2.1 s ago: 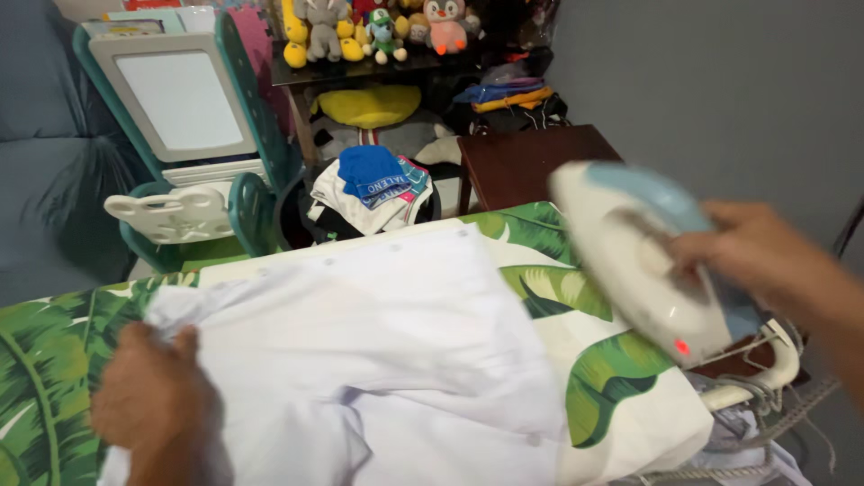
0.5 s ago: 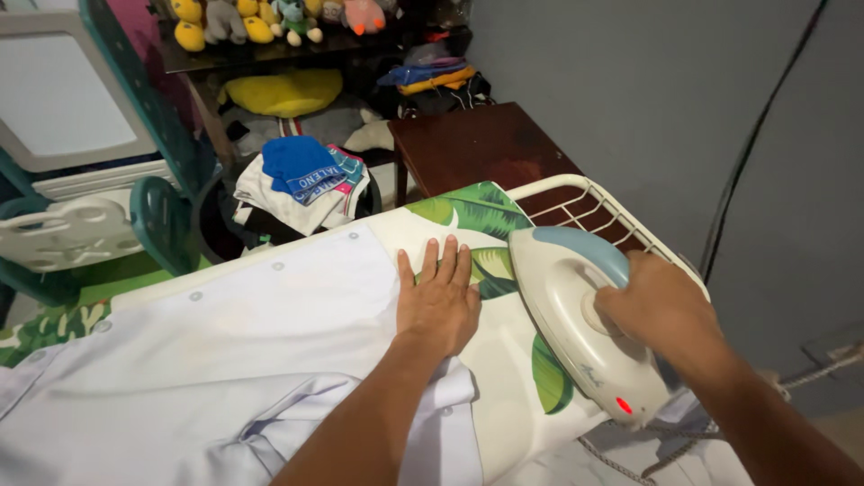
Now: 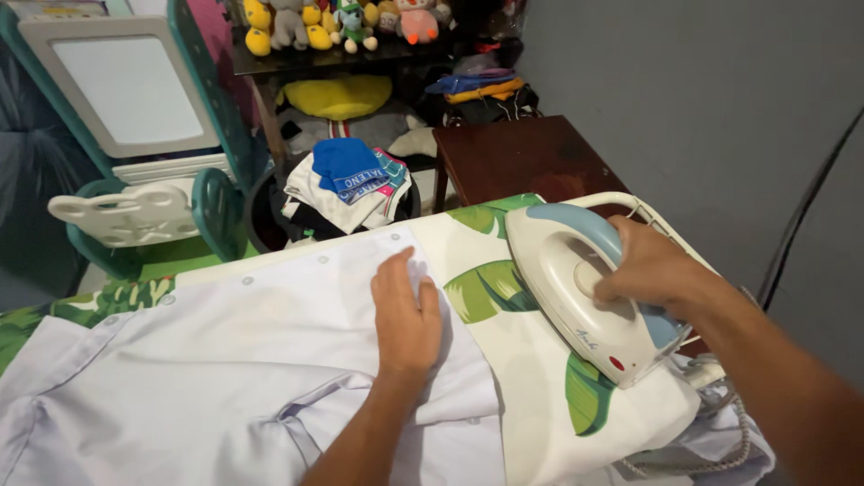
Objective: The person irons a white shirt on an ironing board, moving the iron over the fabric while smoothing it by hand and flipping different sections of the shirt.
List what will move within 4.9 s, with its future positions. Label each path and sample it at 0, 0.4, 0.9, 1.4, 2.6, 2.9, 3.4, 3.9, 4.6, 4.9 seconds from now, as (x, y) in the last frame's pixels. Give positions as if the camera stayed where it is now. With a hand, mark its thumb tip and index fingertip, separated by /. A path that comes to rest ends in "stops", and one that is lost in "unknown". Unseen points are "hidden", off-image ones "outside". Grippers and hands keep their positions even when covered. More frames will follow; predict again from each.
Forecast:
white iron with blue handle: (591, 286) (587, 288) (584, 287) (529, 290) (556, 311) (548, 306) (552, 286) (536, 281) (528, 284) (520, 278)
left hand: (423, 282)/(412, 249) (428, 287)/(418, 258) (428, 289)/(418, 261) (416, 249)/(406, 229) (398, 257)/(396, 227) (328, 280)/(322, 250) (335, 288)/(328, 265) (339, 286)/(330, 261) (367, 293)/(332, 259) (362, 300)/(331, 264)
right hand: (593, 302)/(590, 243) (569, 282)/(599, 239) (581, 296)/(592, 240) (499, 244)/(511, 260) (543, 308)/(559, 276) (548, 314)/(568, 264) (536, 297)/(556, 248) (516, 278)/(548, 245) (517, 292)/(545, 242) (501, 284)/(527, 239)

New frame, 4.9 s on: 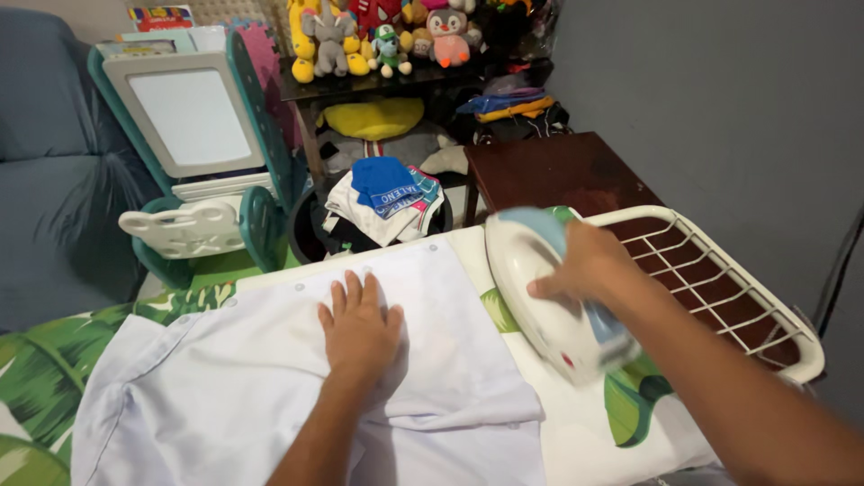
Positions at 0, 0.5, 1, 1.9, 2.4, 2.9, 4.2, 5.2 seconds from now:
white iron with blue handle: (553, 290) (541, 289) (599, 355) (600, 321) (603, 333) (583, 248) (550, 291) (622, 269)
white button-up shirt: (313, 383) (313, 383) (313, 383) (313, 383) (313, 383) (313, 383) (323, 372) (348, 355)
left hand: (397, 310)/(367, 274) (389, 364)/(369, 340) (380, 335)/(343, 296) (382, 328)/(337, 291) (385, 328)/(340, 293) (386, 327)/(342, 291) (404, 258)/(403, 241) (515, 418)/(505, 421)
right hand: (534, 296)/(561, 252) (526, 259)/(555, 248) (590, 325)/(619, 310) (599, 294)/(634, 296) (610, 314)/(630, 314) (602, 259)/(608, 224) (562, 278)/(568, 251) (642, 264)/(637, 229)

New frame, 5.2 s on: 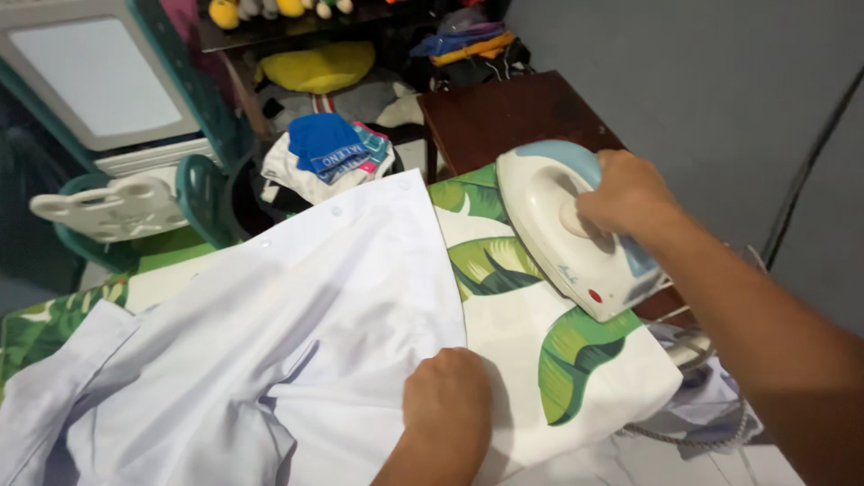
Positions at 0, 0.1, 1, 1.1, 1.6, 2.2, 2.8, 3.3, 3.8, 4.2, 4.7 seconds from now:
white iron with blue handle: (575, 227) (581, 232) (516, 271) (521, 288) (535, 288) (539, 282) (484, 266) (485, 260) (492, 262) (526, 283) (441, 288)
white button-up shirt: (263, 358) (265, 363) (295, 399) (290, 394) (293, 400) (322, 382) (330, 376) (359, 381) (350, 390) (326, 409) (319, 414)
left hand: (473, 387)/(463, 390) (478, 369)/(476, 377) (402, 367)/(415, 335) (392, 367)/(404, 349) (377, 383)/(385, 372) (380, 229)/(368, 217) (371, 233)/(351, 233) (279, 281)/(257, 274) (225, 279)/(197, 279) (166, 348)/(56, 355) (111, 354)/(95, 340)
right hand: (594, 220)/(590, 183) (601, 223)/(593, 191) (536, 256)/(527, 227) (540, 277)/(523, 250) (551, 284)/(523, 254) (552, 271)/(540, 243) (511, 253)/(498, 223) (506, 252)/(494, 220) (515, 251)/(511, 219) (539, 271)/(527, 241) (458, 281)/(450, 250)

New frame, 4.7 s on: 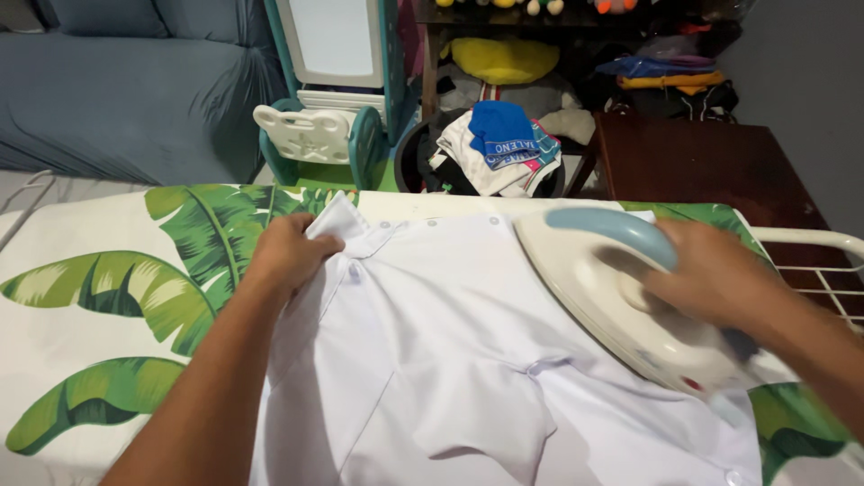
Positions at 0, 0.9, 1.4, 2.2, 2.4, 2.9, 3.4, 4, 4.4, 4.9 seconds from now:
white iron with blue handle: (626, 294) (579, 292) (622, 281) (703, 294) (754, 315) (745, 314) (644, 307) (635, 304) (608, 308) (602, 307)
white button-up shirt: (486, 358) (492, 351) (483, 345) (490, 333) (490, 333) (490, 333) (488, 339) (488, 348) (478, 351) (485, 353)
left hand: (339, 244)/(326, 230) (347, 265)/(346, 254) (340, 260)/(334, 245) (532, 285)/(531, 238) (550, 291)/(545, 243) (593, 419)/(587, 389) (572, 403)/(588, 388) (502, 406)/(506, 389) (520, 408)/(511, 374) (359, 273)/(347, 238)
right hand: (653, 293)/(649, 262) (595, 286)/(590, 262) (632, 272)/(616, 247) (718, 288)/(718, 260) (777, 305)/(768, 262) (776, 309)/(739, 267) (663, 308)/(657, 283) (660, 298)/(645, 274) (612, 312)/(599, 283) (623, 304)/(606, 277)

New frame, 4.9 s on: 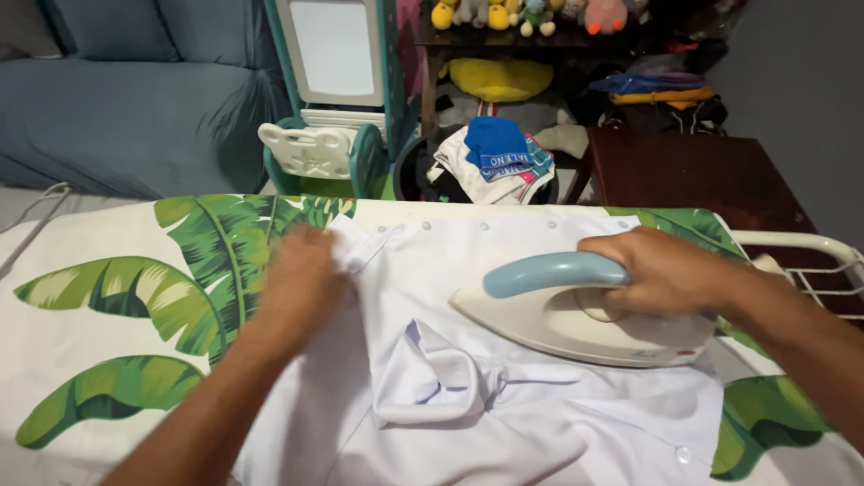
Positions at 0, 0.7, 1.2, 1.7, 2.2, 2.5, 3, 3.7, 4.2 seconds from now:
white iron with blue handle: (583, 311) (555, 311) (540, 312) (516, 306) (477, 290) (434, 301) (409, 272) (526, 279) (515, 273)
left hand: (347, 283)/(336, 249) (318, 283)/(334, 298) (328, 262)/(329, 251) (323, 255)/(314, 251) (314, 254)/(310, 255) (313, 256)/(311, 253) (297, 245)/(300, 248) (300, 260)/(292, 261) (355, 236)/(327, 222)
right hand: (604, 307)/(587, 282) (552, 316)/(537, 295) (518, 321)/(519, 298) (530, 309)/(510, 283) (478, 286)/(477, 268) (462, 303)/(445, 286) (427, 272)/(429, 251) (530, 275)/(531, 255) (533, 273)/(526, 250)

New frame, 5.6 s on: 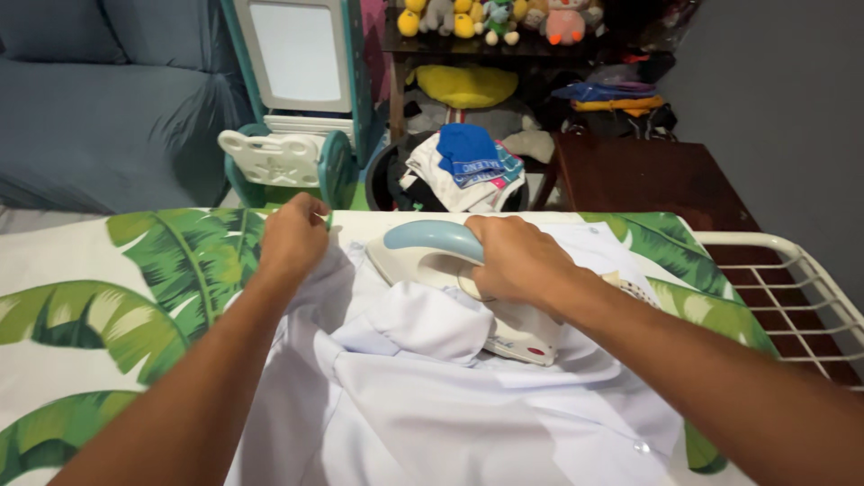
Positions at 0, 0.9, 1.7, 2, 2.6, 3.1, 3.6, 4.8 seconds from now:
white iron with blue handle: (462, 279) (540, 281) (486, 313) (439, 312) (432, 315) (504, 303) (592, 291) (604, 301)
white button-up shirt: (452, 364) (429, 363) (440, 372) (442, 376) (438, 383) (444, 373) (442, 367) (465, 369)
left hand: (316, 221)/(323, 210) (395, 297)/(408, 297) (283, 305)/(265, 282) (262, 307)/(273, 313) (267, 289)/(272, 290) (339, 282)/(336, 255) (525, 412)/(512, 387) (627, 390)/(636, 367)
right hand: (477, 278)/(477, 255) (544, 273)/(539, 254) (495, 309)/(486, 289) (464, 308)/(446, 289) (451, 316)/(435, 296) (523, 292)/(506, 274) (609, 284)/(588, 261) (617, 299)/(599, 276)

